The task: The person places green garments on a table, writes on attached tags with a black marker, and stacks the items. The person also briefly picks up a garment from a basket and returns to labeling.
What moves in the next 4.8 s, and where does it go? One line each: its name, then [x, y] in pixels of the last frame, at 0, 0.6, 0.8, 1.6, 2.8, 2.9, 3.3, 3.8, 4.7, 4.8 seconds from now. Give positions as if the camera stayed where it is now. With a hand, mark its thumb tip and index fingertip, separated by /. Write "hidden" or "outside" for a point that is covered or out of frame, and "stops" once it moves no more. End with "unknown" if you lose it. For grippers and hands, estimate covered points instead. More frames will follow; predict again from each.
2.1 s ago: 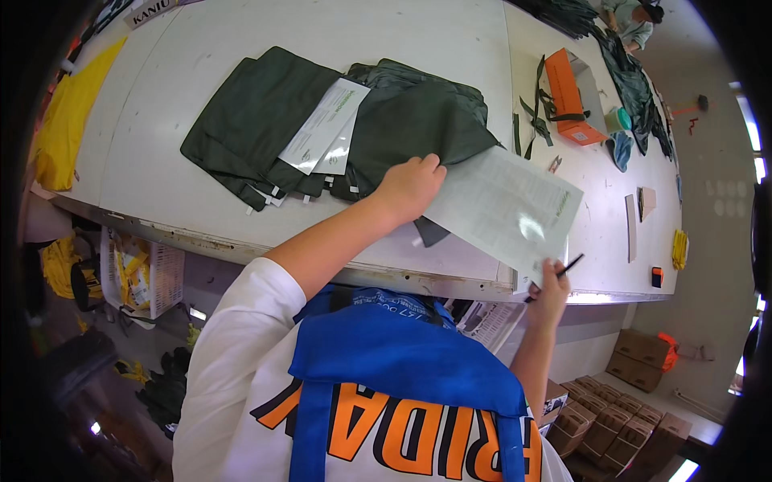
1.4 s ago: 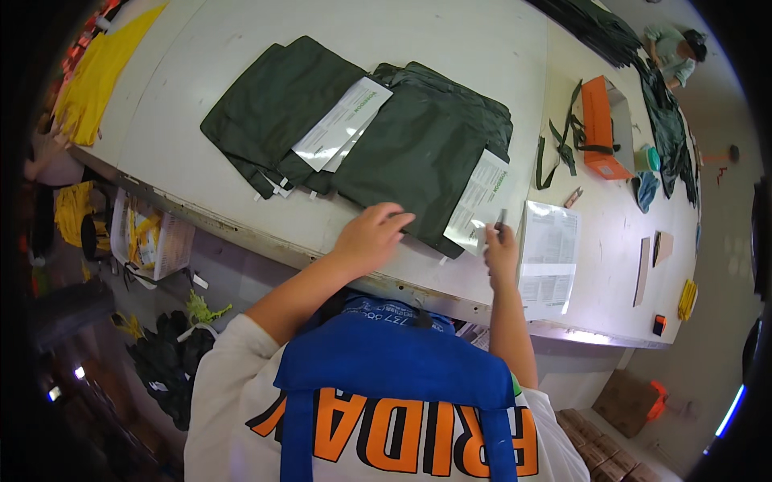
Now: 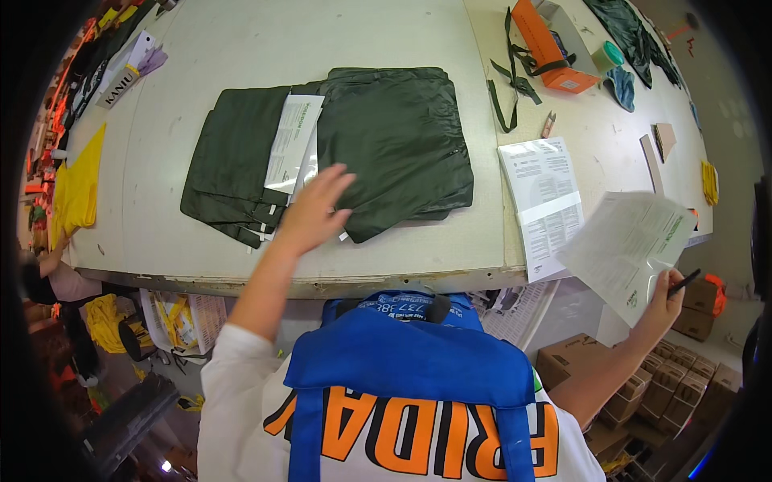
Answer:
black marker pen: [680, 284] [608, 263] [578, 241] [497, 198] [572, 264] [576, 274] [646, 314] [562, 246] [559, 235] [566, 259]
dark green fabric pouch: [392, 151] [392, 148] [407, 146] [396, 160] [197, 146] stops
glossy printed sheet: [627, 251] [531, 221] [499, 225] [462, 190] [227, 105] stops
dark green fabric pouch: hidden hidden hidden hidden [399, 137] [399, 137] [398, 140] [403, 136] [253, 135] [259, 138]
glossy printed sheet: [543, 207] [543, 207] [543, 207] [543, 207] [543, 207] [554, 214] [608, 243] [496, 211] [322, 149] [321, 151]
left hand: [344, 212]/[351, 177] [383, 165]/[395, 157] [393, 162]/[405, 152] [424, 194]/[432, 190] [377, 193]/[380, 165] [377, 186]/[378, 165] [383, 171]/[379, 166] [407, 150]/[402, 148] [351, 178]/[353, 149] [368, 186]/[374, 156]
right hand: [666, 272]/[663, 269] [594, 257]/[593, 255] [563, 240]/[562, 238] [488, 199]/[492, 198] [551, 252]/[567, 268] [564, 261]/[567, 268] [634, 298]/[632, 292] [541, 241]/[535, 236] [535, 230]/[556, 236] [540, 247]/[562, 257]

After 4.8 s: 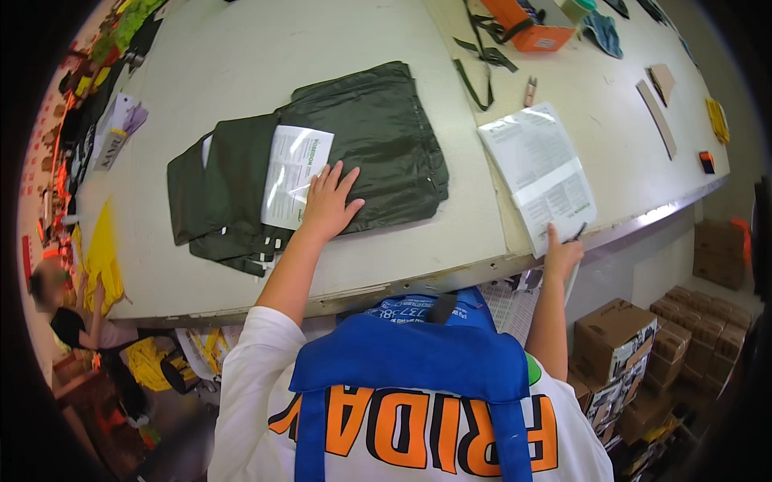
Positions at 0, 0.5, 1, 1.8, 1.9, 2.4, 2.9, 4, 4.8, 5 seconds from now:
black marker pen: [578, 235] [600, 251] [607, 250] [585, 209] [581, 205] [534, 195] [515, 225] [398, 229] [412, 233] [408, 238]
dark green fabric pouch: [374, 147] [383, 153] [398, 151] [383, 146] [385, 146] [375, 162] [385, 193] hidden hidden hidden
glossy printed sheet: [538, 178] [556, 202] [502, 222] [496, 170] [494, 168] [472, 170] [464, 181] hidden hidden hidden
left hand: [354, 198]/[352, 168] [372, 181]/[370, 177] [403, 148]/[395, 148] [413, 154]/[406, 153] [415, 154]/[408, 153] [414, 152]/[407, 152] [357, 272]/[360, 262] [345, 410]/[339, 420] [334, 400]/[332, 402] [323, 391]/[322, 393]
right hand: [548, 226]/[573, 233] [590, 245]/[589, 249] [584, 247]/[580, 245] [571, 198]/[566, 198] [566, 197]/[560, 197] [518, 188]/[514, 186] [498, 224]/[505, 218] [391, 237]/[399, 220] [416, 243]/[416, 227] [410, 245]/[412, 230]

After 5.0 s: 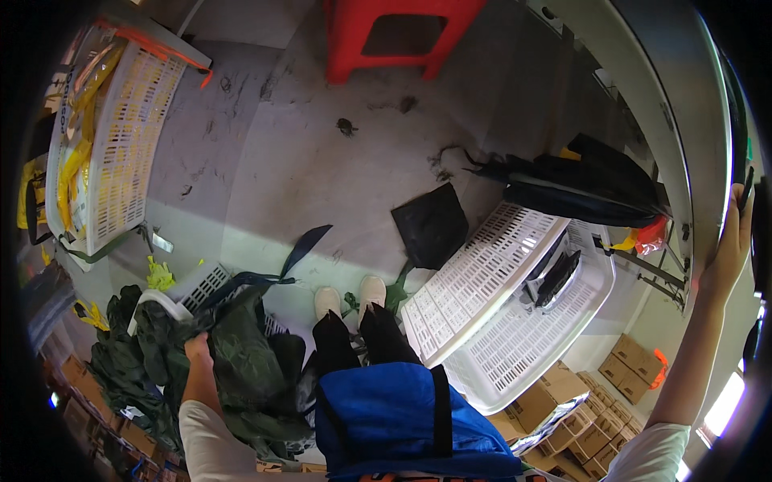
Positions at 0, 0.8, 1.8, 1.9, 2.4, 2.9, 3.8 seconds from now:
black marker pen: [745, 193] [736, 207] [561, 322] [518, 337] [168, 210] [192, 209] [189, 214]
tied bundle of green garments: [199, 368] [234, 257] [191, 292] [185, 288] [152, 295] [147, 299] [149, 305]
left hand: [202, 330]/[199, 332] [236, 128]/[237, 136] [160, 267]/[158, 259] [159, 272]/[159, 264] [151, 236]/[152, 229] [166, 234]/[165, 228] [159, 238]/[158, 229]
right hand: [733, 199]/[730, 183] [721, 202]/[718, 195] unknown

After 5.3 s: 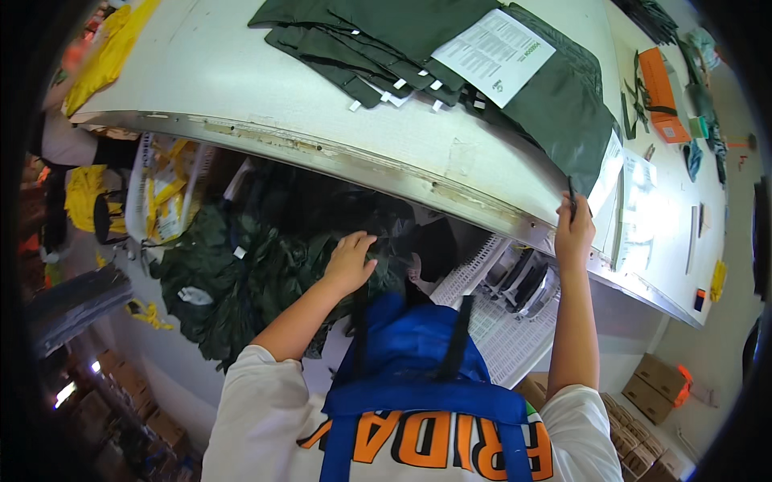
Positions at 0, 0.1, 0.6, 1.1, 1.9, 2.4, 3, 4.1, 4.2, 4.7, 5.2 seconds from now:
black marker pen: [572, 200] [551, 192] [541, 188] [559, 220] [637, 295] [665, 260] [690, 287] [658, 262] [657, 260] [634, 236] [602, 147]
dark green fabric pouch: [561, 120] [561, 120] [561, 120] [561, 120] [561, 120] [555, 100] outside outside stops
glossy printed sheet: [607, 172] [607, 172] [607, 172] [607, 172] [607, 172] [621, 140] [691, 74] outside stops
dark green fabric pouch: hidden hidden hidden hidden hidden hidden [669, 101] [669, 101] [655, 86] [671, 111] [659, 35]
glossy printed sheet: [637, 214] [637, 214] [637, 214] [637, 214] [627, 245] [618, 216] [685, 208] [605, 212] [603, 209] [607, 189] [579, 98]
left hand: [372, 267]/[371, 243] [362, 286]/[361, 264] [376, 273]/[377, 252] [522, 156]/[547, 134] [574, 178]/[585, 157] [574, 152]/[574, 147] outside [533, 107]/[533, 99] [528, 102]/[525, 94] [600, 137]/[595, 131] [599, 59]/[601, 55]
right hand: [562, 205]/[563, 198] [552, 200]/[555, 192] [546, 200]/[549, 190] [562, 221]/[571, 212] [634, 289]/[631, 292] [659, 265]/[655, 267] [683, 278]/[680, 276] [646, 261]/[645, 260] [645, 260]/[644, 259] [626, 231]/[619, 229] [605, 160]/[598, 150]

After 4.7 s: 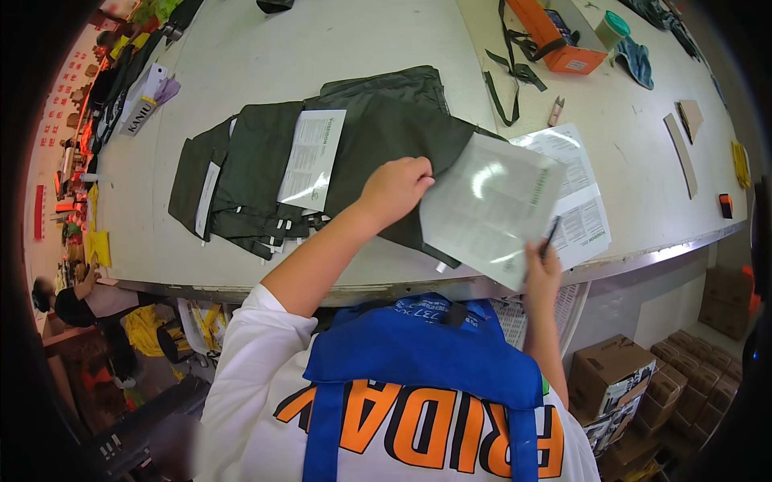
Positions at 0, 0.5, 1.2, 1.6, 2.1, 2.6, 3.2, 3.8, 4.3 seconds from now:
black marker pen: [548, 240] [432, 195] [592, 258] [611, 267] [613, 266] [586, 233] [509, 226] [532, 209] [608, 280]
dark green fabric pouch: [396, 166] [296, 124] [254, 172] [254, 172] [254, 172] [254, 172] [254, 172] hidden hidden
glossy printed sheet: [492, 207] [389, 161] [304, 166] [304, 166] [304, 166] [304, 166] [304, 166] hidden hidden
dark green fabric pouch: hidden hidden [420, 158] [417, 161] [392, 146] [410, 166] [416, 175] [257, 145] [255, 170]
glossy printed sheet: [573, 193] [573, 193] [561, 207] [577, 228] [507, 236] [509, 210] [489, 217] [320, 170] [308, 172]
glossy printed sheet: hidden hidden hidden hidden [566, 209] [566, 209] [566, 209] [566, 209] [567, 231]
left hand: [430, 182]/[424, 179] [321, 170]/[317, 167] [414, 205]/[419, 186] [404, 196]/[408, 190] [416, 194]/[424, 182] [422, 201]/[437, 184] [448, 217]/[464, 202] [293, 189]/[299, 161] [414, 211]/[415, 188]
right hand: [529, 243]/[527, 240] [433, 212]/[435, 196] [581, 254]/[582, 259] [606, 268]/[610, 271] [596, 277]/[597, 274] [565, 238]/[563, 236] [498, 236]/[499, 226] [516, 213]/[528, 207] [600, 279]/[595, 284]

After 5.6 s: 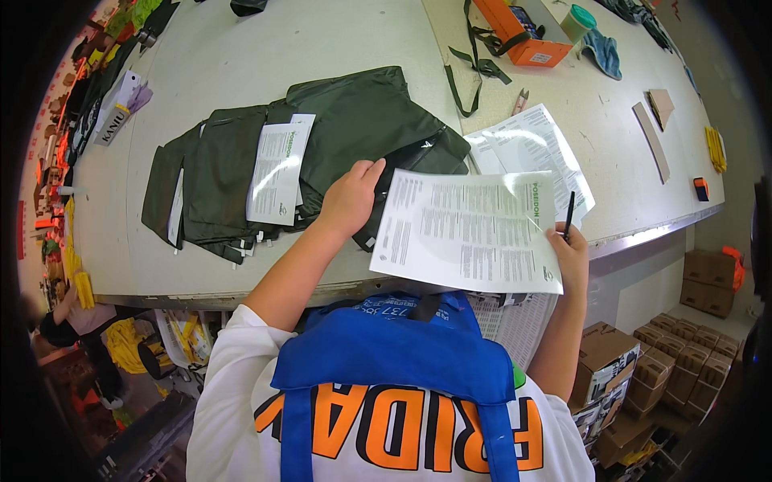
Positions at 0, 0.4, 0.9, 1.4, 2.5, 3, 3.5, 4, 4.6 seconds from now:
black marker pen: [568, 219] [524, 207] [437, 178] [586, 234] [482, 213] [412, 178] [565, 236] [574, 246] [635, 277]
dark green fabric pouch: [380, 157] [375, 161] [258, 121] [228, 171] [228, 171] hidden hidden hidden hidden
glossy printed sheet: [468, 229] [466, 196] [332, 168] [282, 177] stops
dark green fabric pouch: hidden hidden [396, 157] [396, 157] [379, 161] [234, 121] [215, 186] stops
glossy printed sheet: [537, 151] [537, 151] [537, 151] [551, 182] [448, 201] [312, 142] [254, 170] stops
dark green fabric pouch: hidden hidden hidden hidden hidden [381, 140] [392, 138] [404, 157] [404, 160]
glossy printed sheet: hidden hidden hidden hidden [525, 188] [525, 188] [525, 188] [537, 203] [550, 228]
left hand: [368, 186]/[383, 164] [400, 198]/[420, 178] [261, 190]/[275, 159] [383, 204]/[384, 183] [410, 197]/[409, 195] [275, 169]/[273, 154] [390, 227]/[401, 195] [387, 199]/[390, 183] [390, 182]/[388, 179]
right hand: [555, 229]/[554, 228] [510, 211]/[511, 210] [430, 185]/[435, 170] [568, 229]/[576, 238] [469, 224]/[468, 226] [403, 183]/[407, 172] [543, 234]/[565, 245] [564, 246]/[562, 255] [621, 278]/[618, 278]

